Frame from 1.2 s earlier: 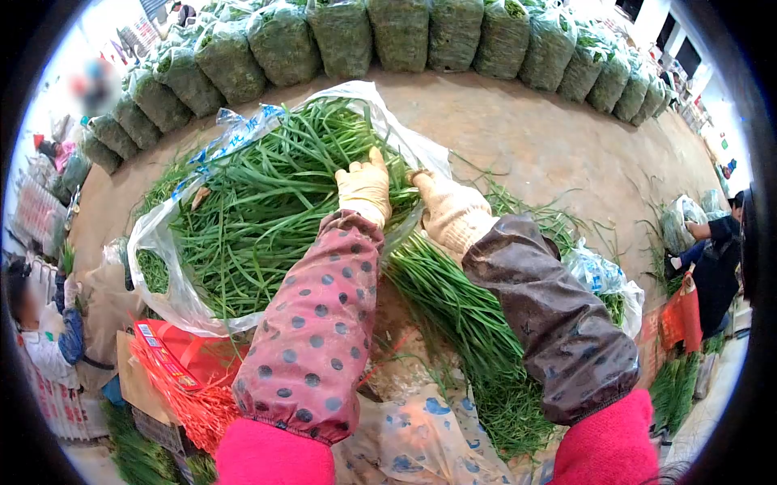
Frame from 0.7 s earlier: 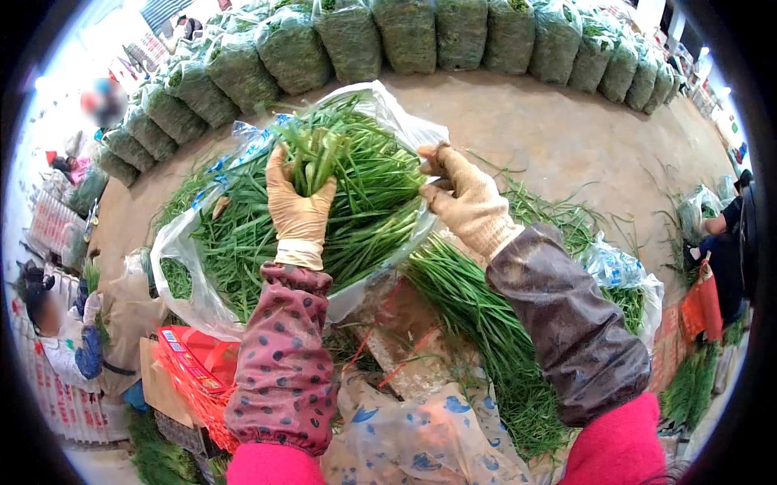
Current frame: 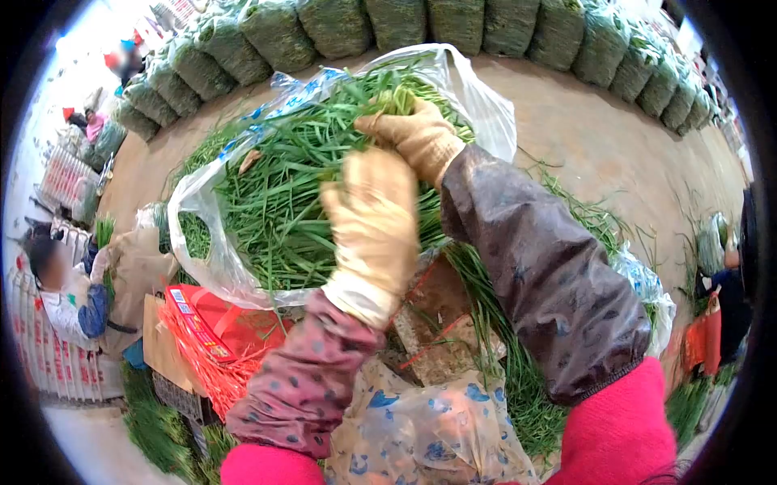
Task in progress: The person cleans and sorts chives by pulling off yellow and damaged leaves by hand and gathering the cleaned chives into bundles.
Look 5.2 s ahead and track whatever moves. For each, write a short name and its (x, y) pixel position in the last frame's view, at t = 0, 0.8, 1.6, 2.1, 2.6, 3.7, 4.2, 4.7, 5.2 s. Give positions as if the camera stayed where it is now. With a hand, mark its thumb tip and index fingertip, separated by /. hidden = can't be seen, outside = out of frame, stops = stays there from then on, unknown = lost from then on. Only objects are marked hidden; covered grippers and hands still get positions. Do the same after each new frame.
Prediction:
bunch of green chives: (358, 127) (249, 162) (439, 390) (591, 352) (540, 319) (543, 429) (521, 464) (525, 472) outside
left hand: (403, 217)/(387, 161) (478, 300)/(477, 240) (496, 420)/(488, 387) (541, 384)/(537, 352) (506, 380)/(460, 328) (534, 460)/(544, 418) outside/(517, 451) outside/(528, 479) outside
right hand: (354, 121)/(363, 108) (295, 46)/(324, 17) (547, 465)/(555, 434) (516, 460)/(547, 348) (506, 349)/(495, 323) outside/(503, 455) (589, 385)/(582, 377) (622, 418)/(628, 401) (543, 444)/(543, 433)

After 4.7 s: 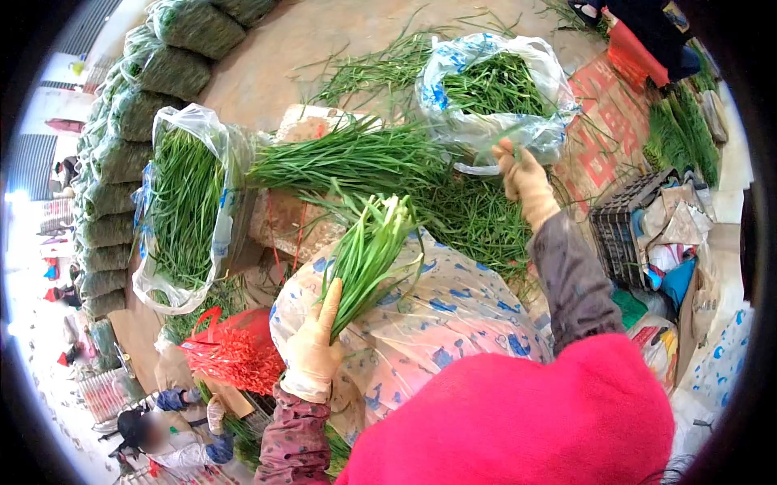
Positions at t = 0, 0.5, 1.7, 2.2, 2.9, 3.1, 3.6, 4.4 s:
bunch of green chives: (356, 276) (375, 311) (396, 327) (376, 315) (359, 307) (359, 310) (365, 306) (359, 302)
left hand: (329, 331)/(337, 280) (337, 350)/(372, 308) (368, 370)/(387, 325) (360, 377)/(369, 351) (362, 358)/(371, 330) (366, 362)/(374, 334) (369, 362)/(375, 333) (369, 358)/(372, 328)
right hand: (498, 162)/(501, 143) (449, 245)/(444, 235) (399, 263)/(386, 255) (453, 288)/(435, 283) (423, 271)/(409, 224) (383, 265)/(378, 250) (464, 246)/(454, 209) (416, 240)/(420, 242)

